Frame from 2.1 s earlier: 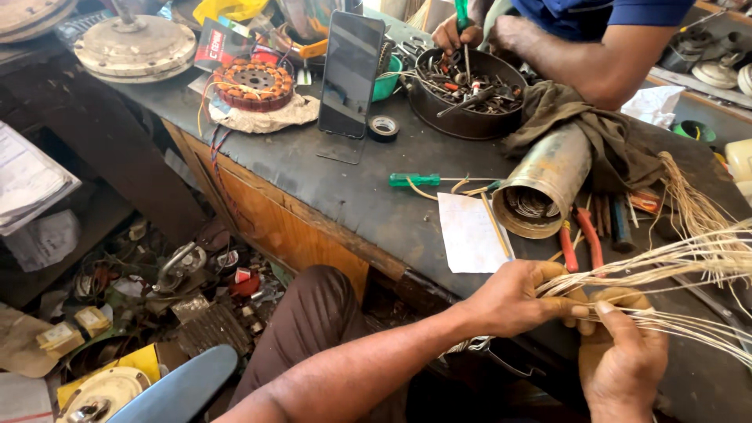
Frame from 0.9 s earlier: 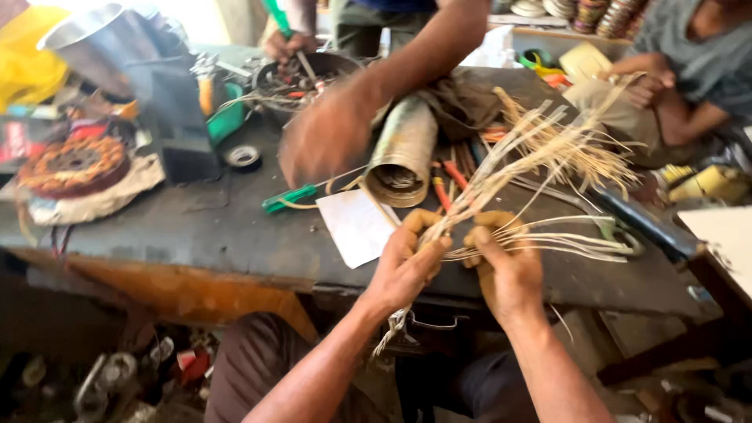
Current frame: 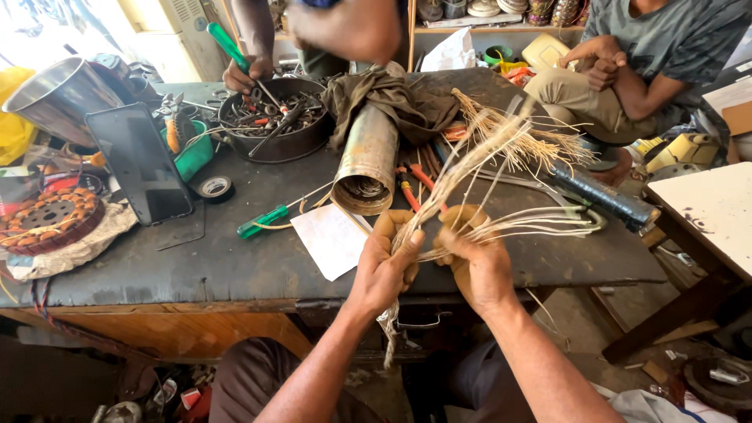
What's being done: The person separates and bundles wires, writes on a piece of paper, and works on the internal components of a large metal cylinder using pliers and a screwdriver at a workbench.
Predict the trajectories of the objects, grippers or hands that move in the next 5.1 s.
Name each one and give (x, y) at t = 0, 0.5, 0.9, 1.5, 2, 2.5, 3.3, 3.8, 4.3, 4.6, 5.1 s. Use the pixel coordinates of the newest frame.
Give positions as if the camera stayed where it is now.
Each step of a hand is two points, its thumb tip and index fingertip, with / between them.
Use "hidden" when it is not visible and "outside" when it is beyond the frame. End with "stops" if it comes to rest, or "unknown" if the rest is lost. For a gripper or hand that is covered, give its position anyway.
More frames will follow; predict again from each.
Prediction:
bundle of white wires: (449, 211) (436, 210) (448, 212) (446, 217) (447, 220) (446, 220) (441, 221) stops
left hand: (422, 233)/(419, 228) (411, 217)/(410, 231) (430, 232)/(412, 244) (430, 230)/(414, 241) (430, 236)/(427, 243) (423, 229)/(425, 236) (423, 231)/(428, 234) (407, 221)/(421, 222) (414, 223)/(419, 230) (414, 224)/(419, 230) (421, 225)/(419, 238)
right hand: (446, 233)/(448, 219) (485, 214)/(459, 216) (474, 220)/(464, 200) (497, 211)/(478, 217) (456, 220)/(453, 216) (449, 223)/(447, 225) (449, 223)/(447, 222) (449, 223)/(445, 223) (444, 230)/(445, 216) (444, 230)/(444, 222) (451, 230)/(456, 218)

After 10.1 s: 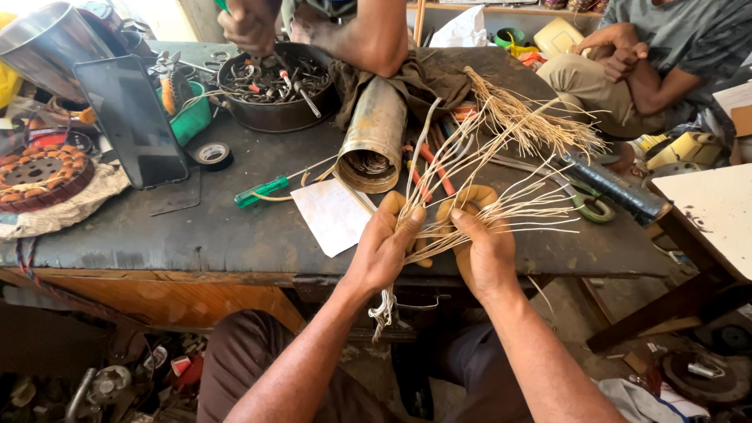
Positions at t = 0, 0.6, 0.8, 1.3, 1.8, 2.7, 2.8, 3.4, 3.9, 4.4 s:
bundle of white wires: (437, 211) (442, 210) (441, 212) (447, 214) (452, 200) (448, 202) (445, 198) (444, 203) (440, 217) (444, 223)
left hand: (422, 209)/(423, 215) (423, 211)/(420, 219) (426, 213)/(422, 219) (428, 215)/(429, 219) (439, 217)/(427, 206) (425, 193)/(420, 197) (417, 188)/(411, 188) (420, 190)/(419, 198) (427, 194)/(425, 207) (424, 191)/(425, 199)
right hand: (457, 212)/(460, 198) (466, 209)/(452, 201) (469, 206)/(456, 206) (460, 202)/(455, 201) (461, 199)/(458, 194) (451, 201)/(448, 192) (450, 203)/(449, 195) (450, 200)/(452, 190) (446, 203)/(444, 202) (445, 207)/(441, 205)

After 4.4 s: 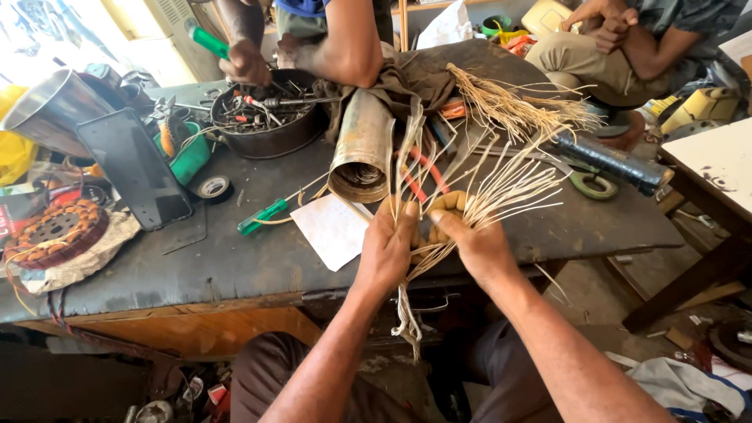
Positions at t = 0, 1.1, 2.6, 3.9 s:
right hand: (437, 214)/(433, 212) (440, 205)/(435, 210) (441, 219)/(436, 216) (451, 201)/(440, 202)

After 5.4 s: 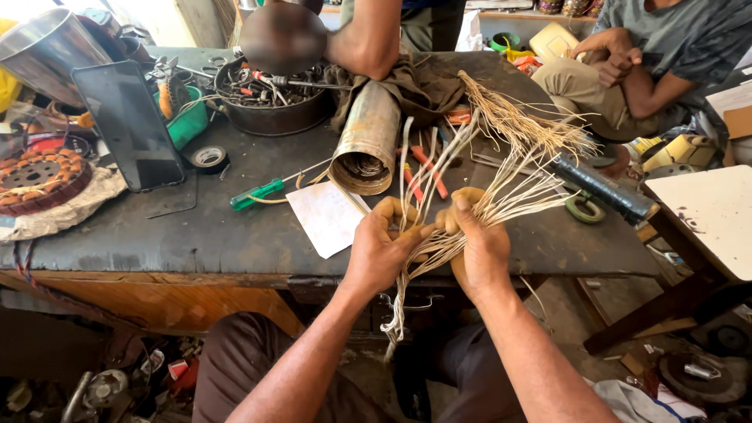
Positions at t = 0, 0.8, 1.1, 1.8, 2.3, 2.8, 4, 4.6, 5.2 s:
bundle of white wires: (444, 235) (450, 237) (450, 237) (449, 234) (446, 239) (440, 244) (437, 251) (446, 244) (452, 245)
left hand: (429, 229)/(416, 221) (431, 233)/(430, 226) (429, 230)/(428, 226) (431, 228)/(424, 218) (426, 226)/(427, 216) (421, 219)/(418, 217) (427, 246)/(434, 244) (432, 218)/(435, 222) (432, 218)/(435, 220)
right hand: (460, 199)/(452, 194) (448, 207)/(448, 205) (452, 209)/(451, 209) (470, 197)/(461, 199) (454, 202)/(451, 199) (449, 208)/(450, 210) (434, 212)/(431, 206) (456, 204)/(452, 193) (458, 210)/(453, 208)

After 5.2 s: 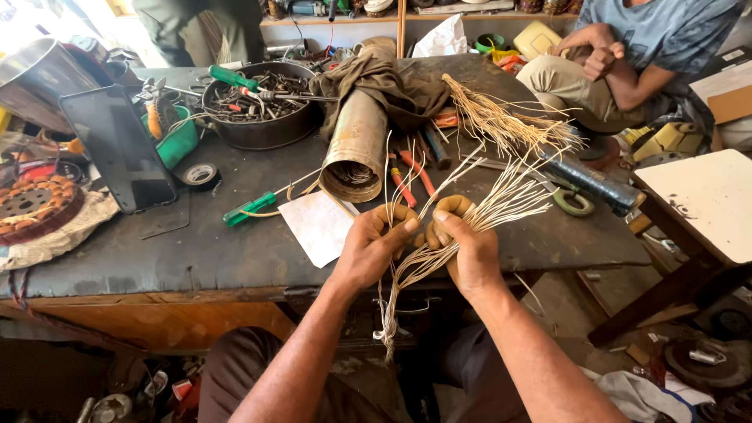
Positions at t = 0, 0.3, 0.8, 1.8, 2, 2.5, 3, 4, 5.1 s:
right hand: (441, 213)/(437, 212) (440, 208)/(437, 210) (436, 212)/(432, 208) (433, 218)/(431, 206) (432, 218)/(429, 197) (433, 221)/(439, 204) (433, 221)/(429, 205) (452, 199)/(435, 191) (449, 203)/(440, 202)

